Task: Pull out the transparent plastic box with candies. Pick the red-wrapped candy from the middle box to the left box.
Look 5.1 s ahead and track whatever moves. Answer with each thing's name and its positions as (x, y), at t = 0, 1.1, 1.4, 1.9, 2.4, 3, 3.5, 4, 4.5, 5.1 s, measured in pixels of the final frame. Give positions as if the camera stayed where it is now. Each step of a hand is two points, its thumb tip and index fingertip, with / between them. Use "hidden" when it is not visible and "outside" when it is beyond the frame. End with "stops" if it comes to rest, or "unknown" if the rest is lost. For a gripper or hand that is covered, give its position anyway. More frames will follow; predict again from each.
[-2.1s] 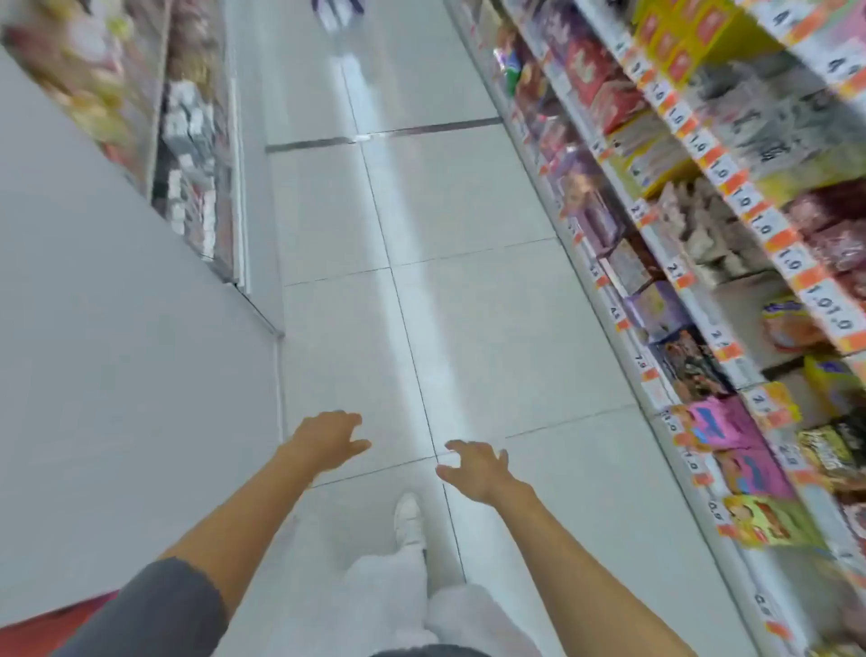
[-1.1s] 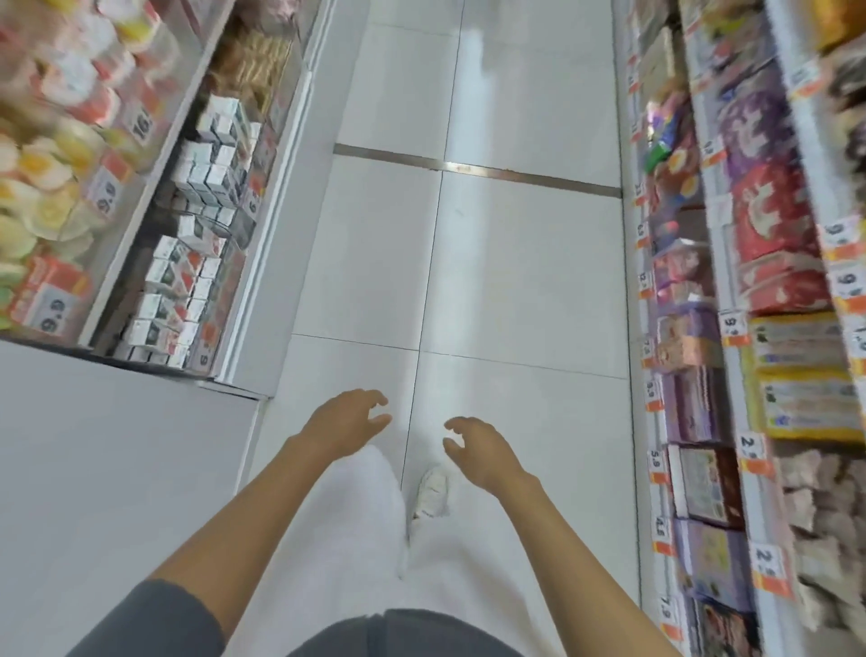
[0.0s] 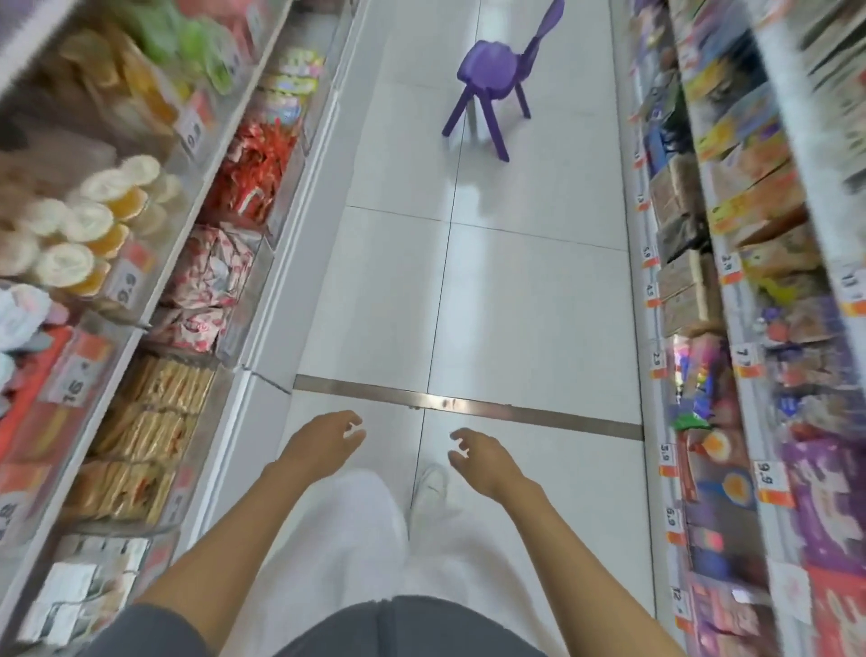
left hand: (362, 432)/(359, 424) (404, 41)/(400, 51) outside/(392, 3) outside outside outside outside outside outside outside
right hand: (452, 455)/(453, 441) (453, 51)/(451, 58) outside/(439, 2) outside outside outside outside outside outside outside

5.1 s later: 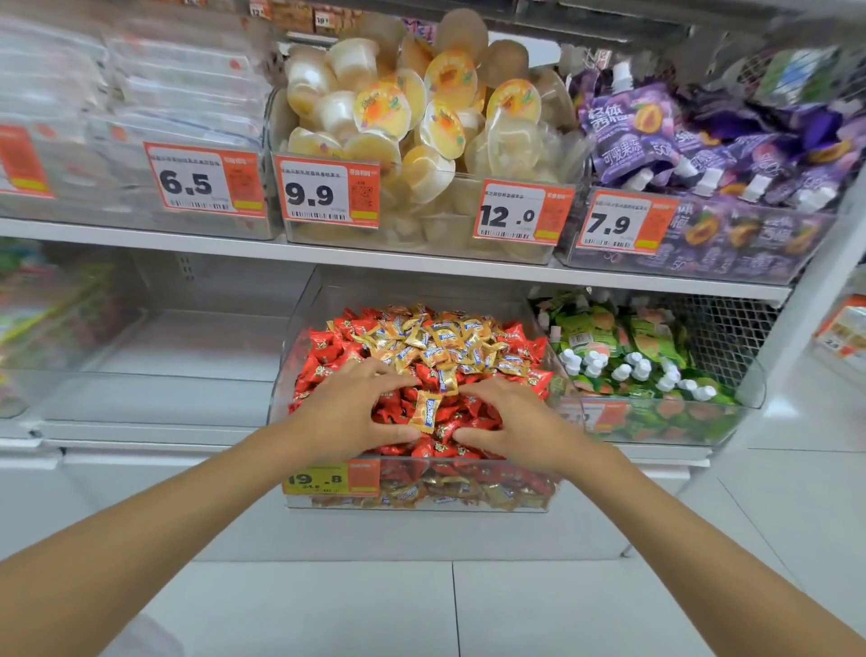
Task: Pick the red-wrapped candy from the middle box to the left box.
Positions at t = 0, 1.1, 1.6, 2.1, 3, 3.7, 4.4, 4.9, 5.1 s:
handful of red-wrapped candies 1: hidden (499, 374) (502, 363) (446, 404) (488, 361) (516, 366) (492, 379) (484, 376) (485, 372)
handful of red-wrapped candies 2: hidden hidden hidden hidden hidden hidden (397, 418) (379, 398) (369, 374)
left hand: (425, 433)/(424, 376) (401, 402)/(410, 368) (377, 385)/(404, 381) (392, 428)/(406, 390) (420, 404)/(415, 385) (416, 365)/(429, 359) (414, 453)/(432, 401) (402, 424)/(402, 405) (393, 390)/(394, 369)
right hand: (451, 435)/(457, 385) (484, 378)/(475, 367) (478, 369)/(474, 360) (423, 426)/(414, 381) (468, 374)/(464, 354) (499, 379)/(496, 357) (472, 393)/(467, 367) (463, 389)/(459, 365) (463, 386)/(460, 361)

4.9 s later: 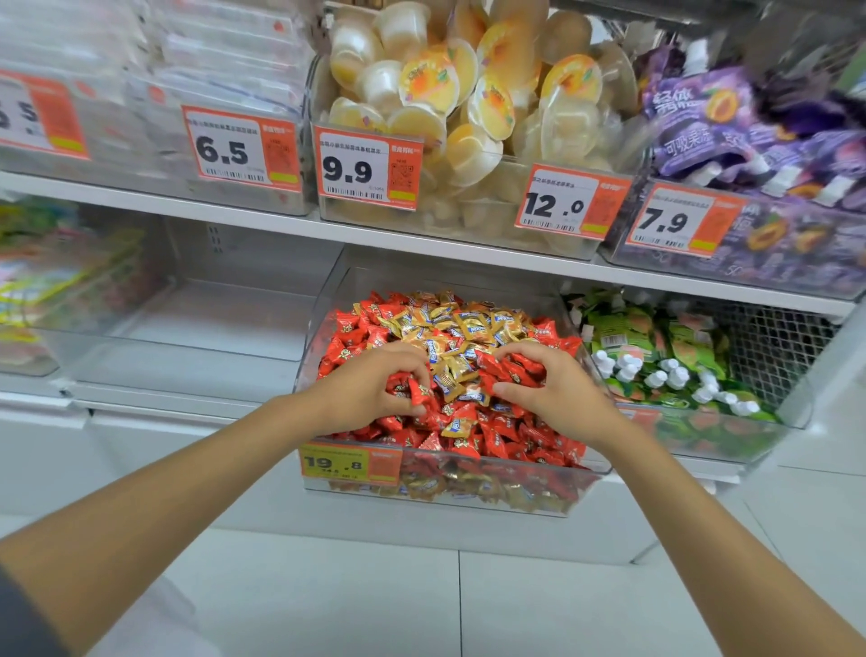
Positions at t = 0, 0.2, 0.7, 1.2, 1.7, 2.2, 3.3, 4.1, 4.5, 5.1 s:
handful of red-wrapped candies 1: (511, 371) (514, 368) (466, 342) (287, 282) (269, 313) stops
handful of red-wrapped candies 2: (406, 387) (398, 362) (298, 314) (164, 274) (175, 317) stops
handful of red-wrapped candies 3: hidden hidden hidden hidden hidden hidden hidden (403, 362) (404, 390) (404, 377)
handful of red-wrapped candies 4: hidden hidden hidden hidden hidden hidden hidden (509, 412) (522, 381) (538, 399)
left hand: (427, 415)/(427, 395) (420, 379)/(422, 358) (333, 329)/(330, 312) (189, 284)/(180, 268) (175, 325)/(177, 307) (403, 403)/(409, 378) (434, 415)/(406, 430) (429, 358)/(435, 368) (426, 432)/(414, 393) (424, 393)/(435, 368)
right hand: (492, 384)/(490, 359) (494, 382)/(492, 355) (437, 357)/(436, 329) (254, 290)/(252, 271) (294, 288)/(286, 283) (494, 371)/(485, 372) (508, 425)/(526, 432) (492, 425)/(483, 411) (509, 383)/(496, 373) (514, 408)/(517, 405)

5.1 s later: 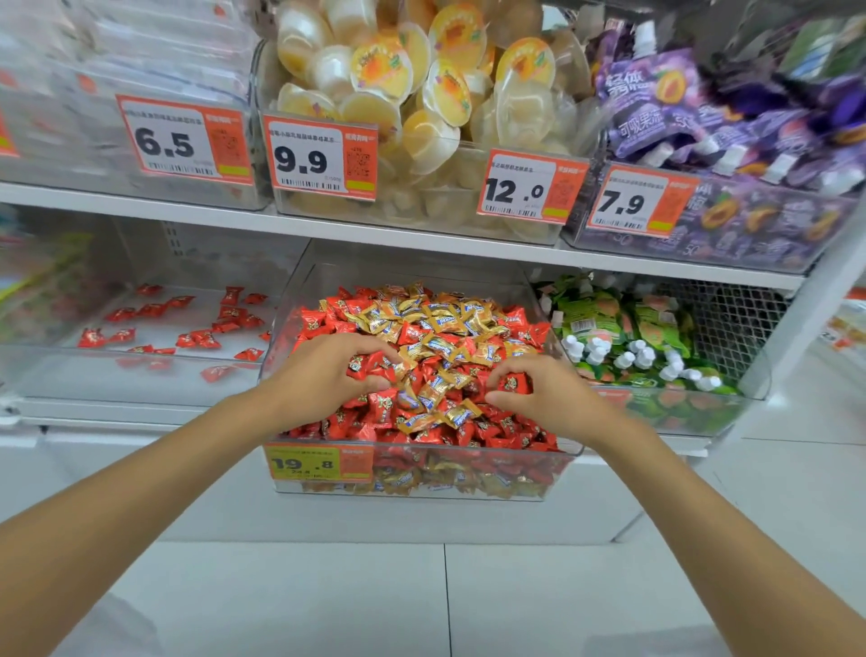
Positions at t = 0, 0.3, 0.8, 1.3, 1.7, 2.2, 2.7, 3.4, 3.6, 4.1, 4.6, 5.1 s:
handful of red-wrapped candies 3: (371, 371) (368, 376) (350, 355) (214, 315) (82, 286) (130, 330) (130, 330) hidden hidden hidden hidden hidden
handful of red-wrapped candies 4: (509, 386) (493, 409) (504, 378) (413, 312) (221, 282) (229, 313) (229, 313) hidden hidden hidden hidden hidden
handful of red-wrapped candies 5: hidden hidden hidden hidden hidden hidden hidden (368, 387) (370, 372) (275, 291) (247, 293) (245, 304)
left hand: (393, 386)/(403, 361) (389, 391)/(398, 376) (374, 365)/(381, 350) (244, 318)/(246, 299) (108, 291)/(105, 273) (144, 340)/(150, 320) (360, 413)/(369, 371) (381, 421)/(394, 329) (379, 393)/(398, 351) (299, 302)/(298, 273) (274, 301)/(274, 277) (271, 319)/(273, 291)
right hand: (485, 396)/(488, 393) (464, 443)/(466, 390) (493, 390)/(483, 377) (398, 322)/(392, 301) (199, 294)/(206, 274) (266, 301)/(260, 290) (460, 369)/(449, 364) (474, 387)/(461, 386) (472, 383)/(460, 385) (409, 369)/(397, 353) (436, 352)/(433, 355) (308, 414)/(317, 353)

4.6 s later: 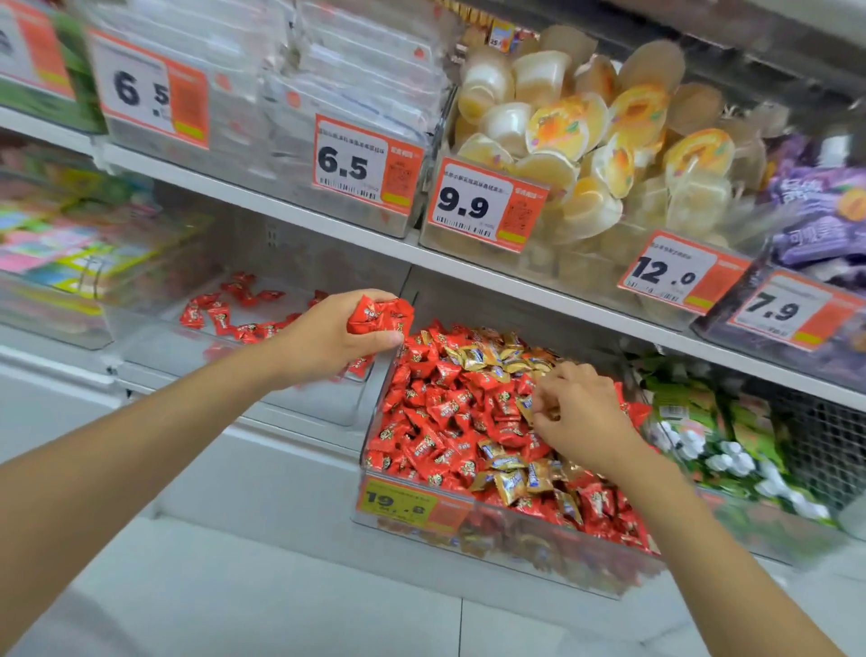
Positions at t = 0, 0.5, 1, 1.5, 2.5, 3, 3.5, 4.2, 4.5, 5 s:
handful of red-wrapped candies 5: (380, 318) (375, 329) (368, 334) (354, 332) (231, 271) (210, 312) hidden hidden hidden hidden
handful of red-wrapped candies 6: hidden (431, 417) (410, 431) (452, 391) (345, 291) (307, 317) hidden hidden hidden hidden
handful of red-wrapped candies 7: hidden hidden hidden hidden hidden hidden hidden (457, 447) (462, 441) (464, 370)
left hand: (404, 333)/(407, 307) (397, 348)/(403, 320) (390, 355)/(397, 326) (377, 349)/(379, 321) (252, 293)/(249, 270) (207, 304)/(206, 290) (423, 388)/(428, 374) (478, 493)/(470, 421) (477, 481)/(483, 421) (482, 394)/(486, 349)
right hand: (535, 412)/(535, 415) (404, 449)/(416, 385) (386, 463)/(383, 404) (431, 411)/(430, 379) (321, 307)/(324, 287) (327, 311)/(322, 300) (509, 405)/(494, 401) (574, 446)/(561, 444) (569, 444)/(559, 445) (564, 430)/(549, 428)

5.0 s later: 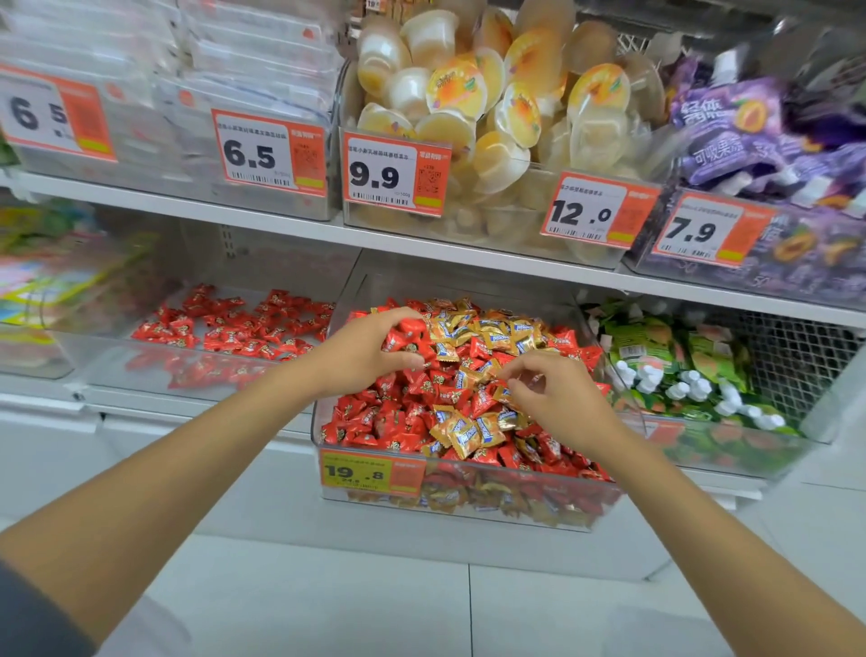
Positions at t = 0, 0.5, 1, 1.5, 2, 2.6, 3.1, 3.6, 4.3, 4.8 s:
handful of red-wrapped candies 7: (406, 339) (377, 311) (348, 303) (345, 310) (344, 311) (283, 302) (164, 291) hidden hidden hidden
handful of red-wrapped candies 8: hidden hidden (388, 394) (375, 412) (407, 387) (410, 337) (253, 283) (264, 316) hidden hidden
left hand: (425, 358)/(426, 316) (398, 330)/(399, 306) (372, 321)/(370, 297) (370, 327)/(370, 303) (369, 327)/(370, 303) (306, 316)/(304, 291) (182, 314)/(169, 273) (242, 321)/(247, 305) (433, 445)/(442, 381) (440, 443)/(445, 401)
right hand: (510, 381)/(495, 381) (478, 395)/(478, 386) (369, 419)/(382, 369) (361, 449)/(354, 387) (399, 412)/(396, 397) (394, 352)/(401, 344) (250, 304)/(251, 286) (350, 320)/(335, 314) (522, 385)/(508, 386) (518, 377)/(503, 382)

